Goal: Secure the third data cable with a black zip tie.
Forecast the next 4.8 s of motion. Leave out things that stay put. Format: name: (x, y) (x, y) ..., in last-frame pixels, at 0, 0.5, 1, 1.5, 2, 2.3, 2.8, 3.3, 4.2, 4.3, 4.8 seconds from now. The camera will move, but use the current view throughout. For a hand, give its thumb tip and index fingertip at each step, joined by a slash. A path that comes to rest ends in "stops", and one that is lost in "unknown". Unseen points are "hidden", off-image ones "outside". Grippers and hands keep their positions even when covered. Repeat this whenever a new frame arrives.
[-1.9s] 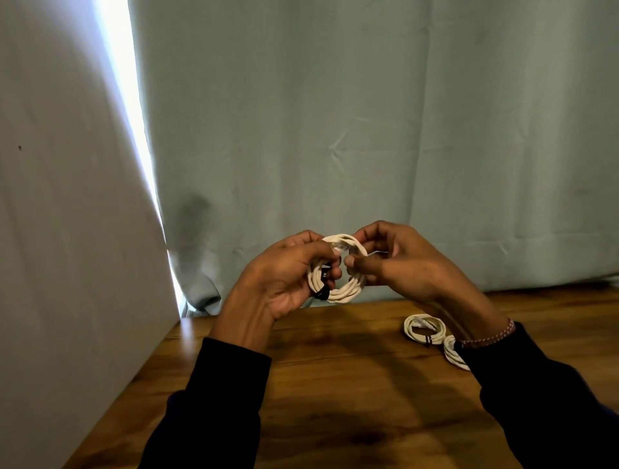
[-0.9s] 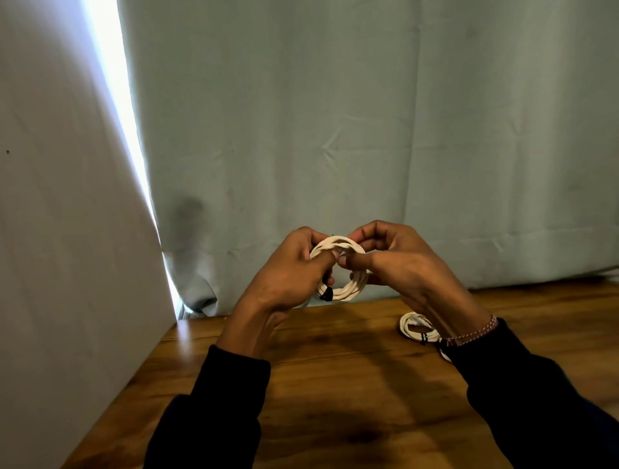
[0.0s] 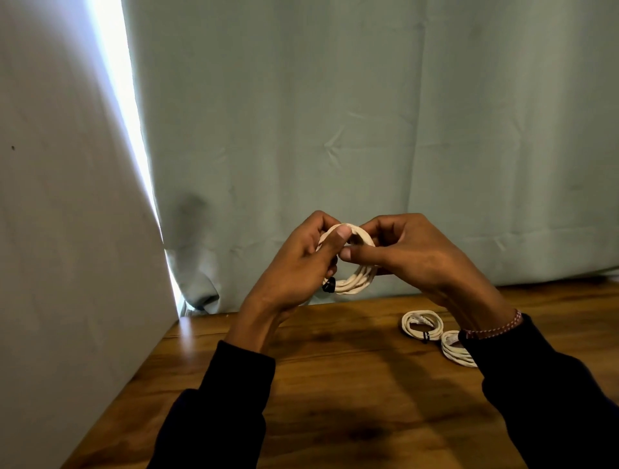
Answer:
coiled white data cable: (348, 258) (346, 263) (353, 239) (328, 233) (341, 242) (345, 242) (341, 251) (346, 251) (346, 242) (349, 246) (401, 299)
left hand: (345, 225)/(346, 239) (346, 229)/(343, 243) (317, 210)/(333, 271) (321, 231)/(314, 233) (323, 248)/(326, 245) (333, 249)/(330, 247) (329, 256)/(328, 249) (329, 252)/(328, 245) (325, 249)/(326, 238) (328, 253)/(329, 243) (383, 306)/(388, 301)
right hand: (343, 248)/(346, 240) (351, 246)/(341, 238) (355, 224)/(346, 209) (353, 228)/(353, 214) (350, 244)/(348, 247) (351, 240)/(344, 248) (336, 266)/(343, 254) (343, 261)/(343, 249) (365, 249)/(361, 240) (369, 252)/(365, 243) (418, 301)/(419, 303)

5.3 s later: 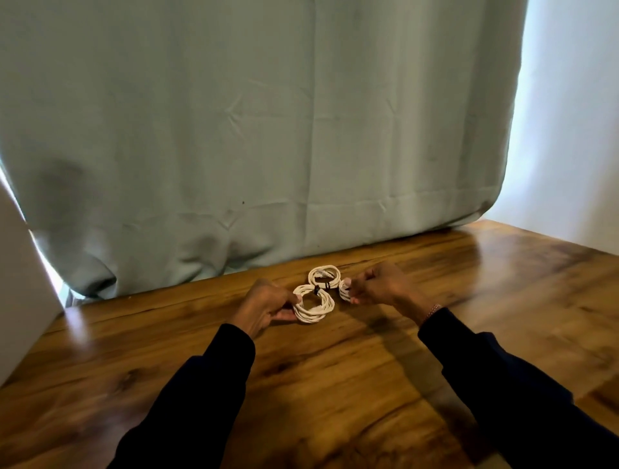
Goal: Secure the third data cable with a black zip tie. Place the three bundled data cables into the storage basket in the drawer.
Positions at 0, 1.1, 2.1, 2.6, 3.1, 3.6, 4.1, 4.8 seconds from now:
coiled white data cable: (324, 277) (338, 268) (577, 293) outside outside outside outside outside
coiled white data cable: (346, 289) (374, 271) outside outside outside outside outside outside
left hand: (300, 305)/(298, 302) (329, 266)/(320, 261) (561, 284)/(557, 283) outside outside outside outside (529, 330)/(493, 264)
right hand: (347, 285)/(350, 292) (381, 276)/(386, 274) outside outside outside outside outside (564, 299)/(559, 270)

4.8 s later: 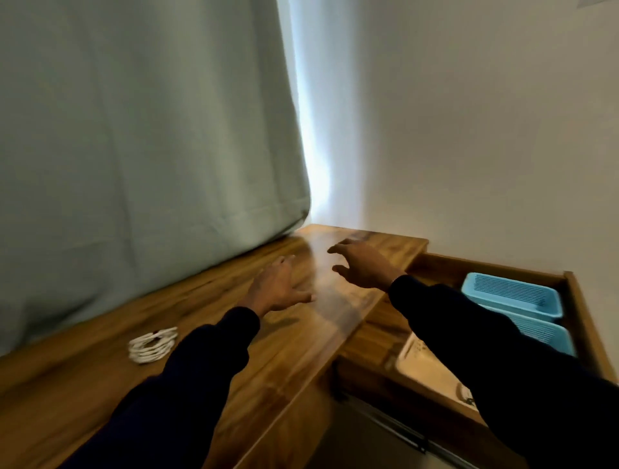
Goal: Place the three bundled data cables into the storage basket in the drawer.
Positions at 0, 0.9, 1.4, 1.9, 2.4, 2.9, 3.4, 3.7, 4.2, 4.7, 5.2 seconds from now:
coiled white data cable: (153, 345) (149, 347) (190, 321) (298, 274) (397, 262) (472, 269) (512, 287) (509, 297) stops
left hand: (317, 294)/(293, 255) (139, 375)/(107, 329) (186, 338)/(181, 331) (287, 284)/(292, 266) (379, 265)/(392, 249) (440, 279)/(455, 259) (471, 283)/(467, 272) (467, 290)/(464, 289) (467, 292)/(465, 288) (581, 321)/(550, 309) outside/(584, 345)
right hand: (334, 267)/(330, 249) (151, 330)/(171, 340) (193, 310)/(193, 306) (303, 251)/(306, 272) (405, 264)/(402, 264) (479, 270)/(477, 270) (518, 288)/(522, 291) (521, 295)/(532, 302) (540, 285)/(541, 290) (618, 323)/(604, 318) outside/(594, 349)

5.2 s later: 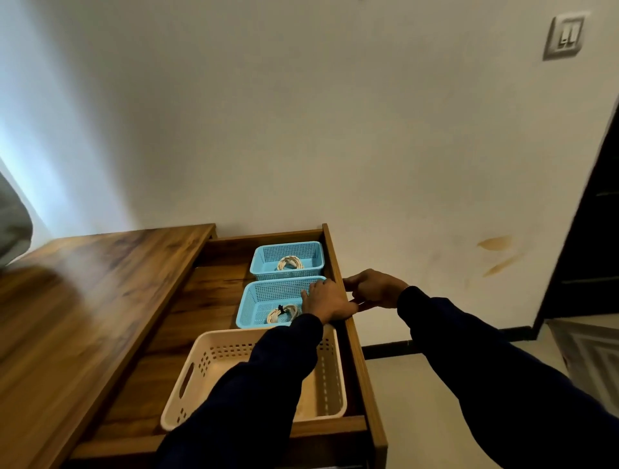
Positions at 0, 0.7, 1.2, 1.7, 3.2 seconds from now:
wooden drawer: (247, 338) (207, 344) (184, 350) (186, 315) (175, 316)
left hand: (358, 306)/(334, 290) (283, 312)/(259, 284) (240, 314)/(210, 277) (197, 330)/(126, 308) (169, 339)/(129, 316)
right hand: (360, 296)/(341, 289) (288, 309)/(279, 286) (231, 320)/(192, 266) (192, 334)/(147, 285) (170, 315)/(154, 291)

